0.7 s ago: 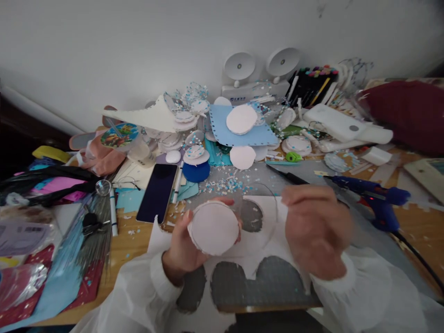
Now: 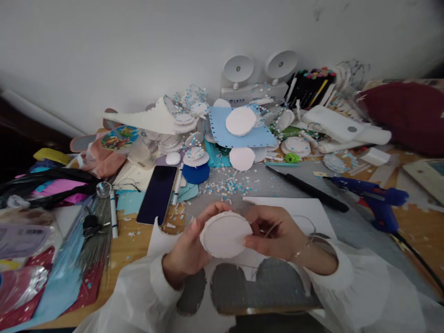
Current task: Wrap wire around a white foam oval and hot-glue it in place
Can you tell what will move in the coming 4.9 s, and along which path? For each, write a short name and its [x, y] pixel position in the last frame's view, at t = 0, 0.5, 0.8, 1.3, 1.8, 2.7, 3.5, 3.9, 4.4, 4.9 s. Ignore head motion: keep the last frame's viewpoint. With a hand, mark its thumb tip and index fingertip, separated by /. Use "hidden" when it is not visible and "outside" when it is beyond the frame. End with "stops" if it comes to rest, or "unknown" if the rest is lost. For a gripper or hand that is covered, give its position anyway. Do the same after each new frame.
white foam oval: [226, 235] [269, 190] [250, 204] [229, 229] [234, 255] [233, 254] [233, 250] [233, 251] [231, 245] [238, 250]
thin silver wire: [276, 242] [309, 227] [308, 226] [276, 251] [241, 252] [243, 255] [250, 249] [250, 247] [249, 255] [282, 246]
left hand: [196, 217]/[228, 211] [225, 224]/[224, 222] [217, 209]/[217, 225] [201, 209]/[213, 230] [238, 263]/[244, 255] [238, 262]/[242, 256] [241, 257]/[244, 250] [239, 259]/[243, 250] [241, 252]/[245, 242] [214, 234]/[214, 255]
right hand: [244, 245]/[248, 233] [275, 193]/[284, 212] [261, 206]/[261, 213] [244, 233]/[259, 231] [257, 257]/[258, 264] [250, 262]/[261, 266] [248, 255]/[262, 254] [246, 258]/[259, 255] [245, 250]/[265, 248] [255, 252]/[270, 250]

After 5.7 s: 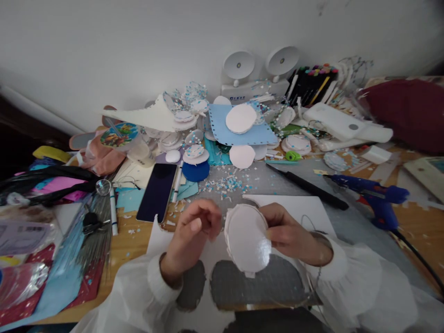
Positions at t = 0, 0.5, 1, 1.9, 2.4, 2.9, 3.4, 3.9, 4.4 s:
white foam oval: [248, 238] [240, 246] [224, 249] [217, 244] [222, 247] [227, 251] [230, 253] [222, 243] [222, 244]
thin silver wire: [309, 227] [305, 236] [258, 250] [246, 235] [258, 250] [266, 257] [255, 257] [246, 261] [245, 260]
left hand: [199, 222]/[221, 217] [226, 283]/[240, 211] [197, 270]/[231, 216] [191, 266]/[224, 210] unknown
right hand: [255, 238]/[264, 239] [256, 243]/[263, 245] [255, 242]/[260, 260] [252, 252]/[254, 250] [251, 254]/[245, 255] [249, 257]/[243, 254] [249, 259]/[249, 255] [249, 262]/[244, 268] [245, 244]/[250, 266]

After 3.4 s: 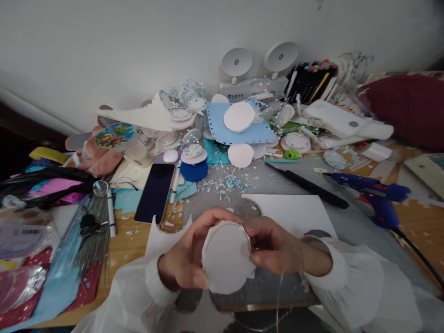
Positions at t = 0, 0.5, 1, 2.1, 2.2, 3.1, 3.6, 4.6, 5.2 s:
white foam oval: [227, 257] [220, 246] [219, 247] [222, 244] [222, 244] [228, 257] [221, 247] [215, 218] [222, 228]
thin silver wire: [253, 259] [244, 264] [243, 262] [249, 264] [248, 265] [256, 277] [249, 252] [238, 235] [245, 239]
left hand: [207, 293]/[237, 225] [194, 240]/[231, 228] [195, 235]/[233, 229] [201, 241]/[236, 213] [201, 241]/[235, 214] [204, 260]/[240, 225] [197, 235]/[240, 223] [202, 235]/[211, 190] [220, 259]/[224, 203]
right hand: [247, 261]/[247, 256] [247, 264]/[243, 270] [243, 245]/[248, 267] unknown

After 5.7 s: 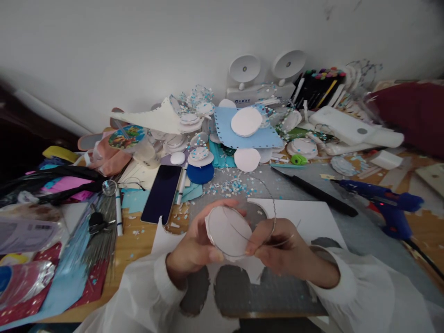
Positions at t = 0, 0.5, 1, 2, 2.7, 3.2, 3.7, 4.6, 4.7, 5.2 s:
white foam oval: [229, 232] [230, 219] [226, 218] [225, 231] [229, 242] [227, 221] [224, 223] [223, 225] [223, 225] [230, 233]
thin silver wire: [253, 249] [252, 231] [252, 234] [245, 232] [241, 266] [231, 236] [236, 231] [234, 234] [234, 236] [235, 250]
left hand: [221, 259]/[233, 203] [217, 219]/[232, 191] [210, 212]/[234, 193] [206, 216]/[245, 209] [211, 242]/[246, 216] [237, 238]/[229, 195] [218, 231]/[234, 198] [221, 217]/[233, 197] [218, 211]/[233, 197] [227, 220]/[243, 208]
right hand: [254, 254]/[250, 256] [268, 232]/[255, 232] [268, 224]/[263, 232] [271, 240]/[271, 249] [251, 223]/[258, 237] [252, 214]/[257, 231] [257, 202]/[247, 200] [255, 203]/[251, 190] [255, 204]/[251, 191] [258, 210]/[253, 208]

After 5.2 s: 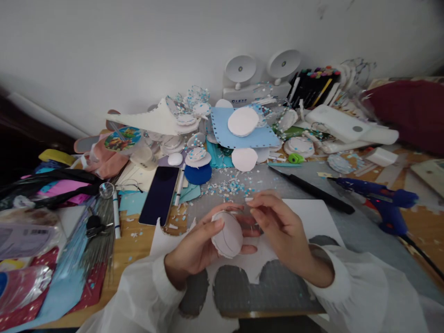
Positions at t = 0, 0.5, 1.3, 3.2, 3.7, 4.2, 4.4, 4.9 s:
white foam oval: [227, 234] [228, 244] [228, 249] [219, 239] [215, 259] [216, 233] [218, 232] [221, 234]
thin silver wire: [232, 251] [234, 257] [236, 258] [224, 265] [211, 264] [223, 244] [228, 243] [234, 234]
left hand: [224, 221]/[240, 208] [228, 220]/[249, 228] [231, 218]/[258, 246] [213, 203]/[244, 212] [218, 229]/[237, 234] [215, 215]/[231, 216] [215, 211]/[230, 217] [211, 203]/[231, 219]
right hand: [255, 210]/[250, 208] [249, 221]/[239, 224] [247, 226]/[233, 238] unknown

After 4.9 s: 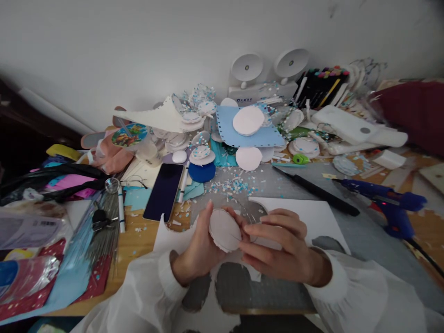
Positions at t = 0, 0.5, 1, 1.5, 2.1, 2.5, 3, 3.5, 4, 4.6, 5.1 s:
white foam oval: [225, 230] [235, 235] [250, 261] [256, 276] [254, 240] [250, 244] stops
thin silver wire: [238, 231] [245, 236] [248, 264] [244, 277] [249, 240] [247, 245] [246, 245] [245, 244] [246, 241] stops
left hand: [215, 200]/[235, 216] [216, 202]/[243, 216] [233, 240]/[247, 207] [243, 291]/[253, 233] [234, 225]/[238, 221] [236, 224]/[231, 229] [235, 225]/[231, 234] [236, 226]/[232, 238] [234, 222]/[230, 233] [234, 225]/[228, 237] [234, 231]/[232, 242]
right hand: [241, 252]/[241, 248] [252, 234]/[245, 246] [280, 266]/[272, 252] [257, 231]/[255, 223] [257, 226]/[271, 239] [255, 225]/[266, 238] [248, 221]/[262, 232] [247, 222]/[260, 234] [252, 219]/[264, 229] [252, 217]/[260, 224] [252, 215]/[261, 224]

